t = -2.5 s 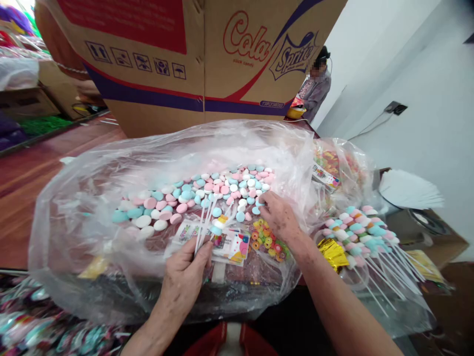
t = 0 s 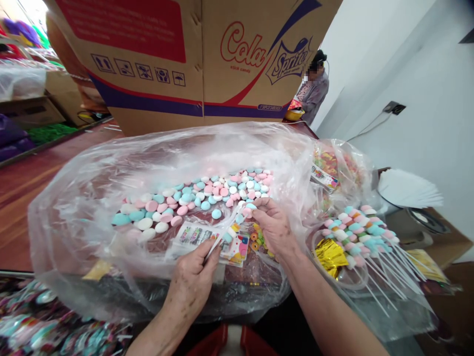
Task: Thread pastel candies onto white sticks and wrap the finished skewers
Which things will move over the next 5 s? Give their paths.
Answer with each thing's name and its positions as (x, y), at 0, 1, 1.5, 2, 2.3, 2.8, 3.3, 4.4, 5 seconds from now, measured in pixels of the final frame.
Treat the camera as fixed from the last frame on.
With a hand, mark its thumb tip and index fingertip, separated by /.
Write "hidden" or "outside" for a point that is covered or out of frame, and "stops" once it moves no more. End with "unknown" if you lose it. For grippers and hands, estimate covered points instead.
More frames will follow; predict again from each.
bunch of white sticks: (221, 235) (223, 235) (224, 230) (218, 227) (214, 226) (215, 229) (223, 237) (219, 233) (194, 228)
pastel candy skewer: (228, 236) (230, 237) (231, 234) (228, 232) (226, 230) (227, 232) (232, 237) (228, 237) (210, 226)
pink and blue candy pair: (248, 210) (251, 211) (246, 208) (237, 218) (235, 216) (237, 219) (240, 228) (235, 229) (217, 214)
orange ring candy: hidden hidden hidden hidden hidden hidden (256, 210) (239, 223) (221, 207)
left hand: (220, 248)/(224, 249) (221, 250)/(227, 248) (225, 247)/(228, 251) (222, 244)/(221, 255) (219, 244)/(215, 261) (220, 246)/(212, 264) (221, 251)/(228, 246) (221, 249)/(223, 258) (203, 243)/(202, 256)
right hand: (250, 211)/(255, 206) (251, 211)/(256, 207) (247, 216)/(244, 210) (245, 222)/(235, 208) (259, 223)/(257, 227) (256, 229)/(247, 219) (259, 211)/(258, 205) (246, 228)/(234, 220) (247, 214)/(239, 209)

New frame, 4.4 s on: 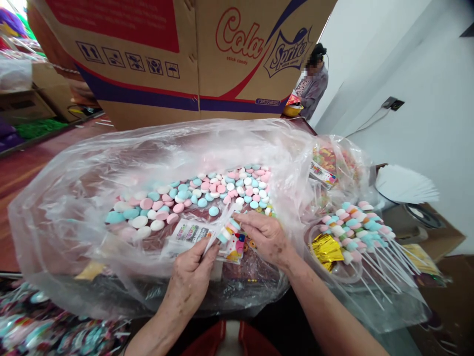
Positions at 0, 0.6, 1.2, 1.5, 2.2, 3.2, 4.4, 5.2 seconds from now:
bunch of white sticks: (216, 230) (190, 226) (194, 226) (197, 226) (203, 226) (213, 228) (219, 220) (212, 220)
pastel candy skewer: (225, 234) (206, 224) (210, 224) (213, 224) (218, 225) (230, 223) (239, 217) (360, 209)
pink and blue candy pair: (233, 226) (214, 211) (217, 212) (219, 215) (225, 217) (234, 218) (244, 213) hidden
orange ring candy: (236, 221) (217, 204) (221, 205) (224, 208) (230, 210) (238, 213) (247, 208) hidden
left hand: (218, 247)/(220, 255) (200, 241)/(199, 254) (201, 242)/(199, 260) (201, 245)/(199, 262) (208, 244)/(207, 257) (214, 245)/(212, 260) (233, 239)/(225, 251) unknown
right hand: (243, 225)/(231, 217) (245, 211)/(236, 206) (257, 206)/(243, 203) (246, 211)/(238, 208) (247, 213)/(239, 208) (245, 211)/(237, 200) (241, 223)/(249, 193) (380, 207)/(371, 194)

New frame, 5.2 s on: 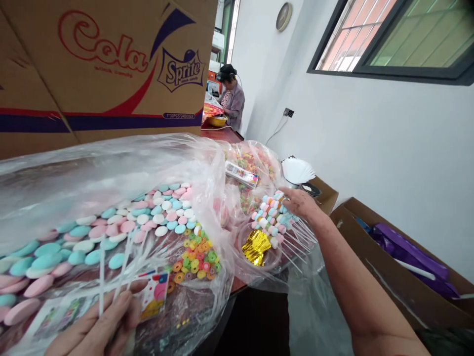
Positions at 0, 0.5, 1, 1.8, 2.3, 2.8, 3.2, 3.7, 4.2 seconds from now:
bunch of white sticks: (95, 292) (86, 297) (45, 322) (65, 314) (68, 313) (71, 310) (86, 306) (105, 303) (105, 301)
blue and white candy pair: hidden hidden hidden hidden (157, 243) (159, 242) (155, 242) (142, 247) (140, 252)
right hand: (285, 197)/(279, 188) (197, 226)/(185, 222) (113, 275)/(108, 277) (167, 234)/(162, 231) (163, 246)/(154, 241) (162, 244)/(157, 242) (155, 247)/(151, 243) (139, 248)/(150, 237) (136, 256)/(139, 246)

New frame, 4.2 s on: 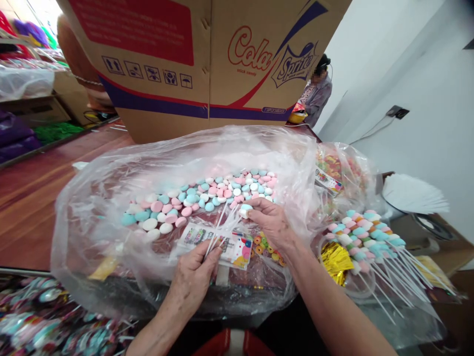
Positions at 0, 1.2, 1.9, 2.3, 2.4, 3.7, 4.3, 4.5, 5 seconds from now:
blue and white candy pair: (246, 211) (222, 234) (224, 234) (225, 234) (225, 234) (225, 235) (232, 240) stops
right hand: (245, 212)/(244, 205) (265, 220)/(258, 219) (258, 225)/(254, 231) (256, 233)/(252, 237) (257, 233)/(248, 234) (252, 232)/(251, 236) (256, 217)/(254, 211) (253, 218)/(253, 212) (251, 218)/(245, 215)

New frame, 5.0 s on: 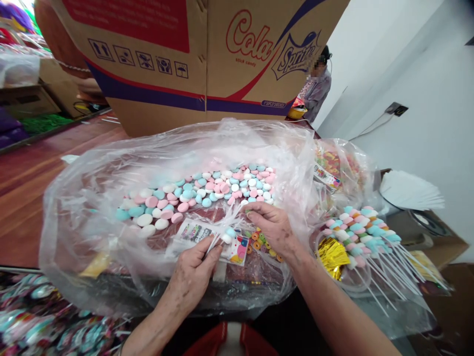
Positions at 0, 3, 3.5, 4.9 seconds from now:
orange ring candy: hidden hidden (248, 209) (232, 224)
right hand: (249, 214)/(242, 211) (260, 211)/(257, 213) (252, 214)/(248, 211) (263, 206)/(255, 202)

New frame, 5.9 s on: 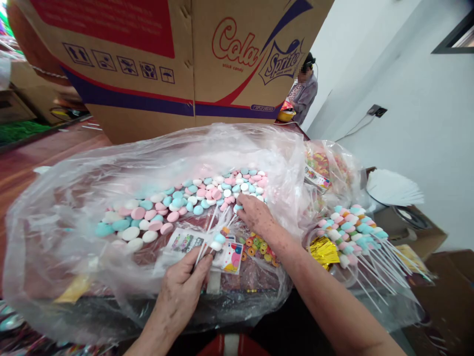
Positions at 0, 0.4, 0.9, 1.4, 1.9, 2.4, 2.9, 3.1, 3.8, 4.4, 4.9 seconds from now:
blue and white candy pair: (238, 208) (236, 207) (237, 211) (237, 212) (228, 223) (223, 225) (224, 226) (224, 226) (227, 227) (231, 230) (227, 233)
yellow ring candy: hidden hidden hidden hidden hidden hidden hidden hidden (247, 232) (240, 219) (231, 227)
right hand: (243, 207)/(237, 205) (241, 209)/(235, 206) (238, 211)/(241, 206) (237, 212)/(239, 208) (233, 224)/(227, 219) (252, 211)/(243, 205) (256, 220)/(253, 225) (251, 234)/(251, 242) (250, 233)/(249, 235) (239, 223)/(242, 220) (238, 229)/(226, 226)

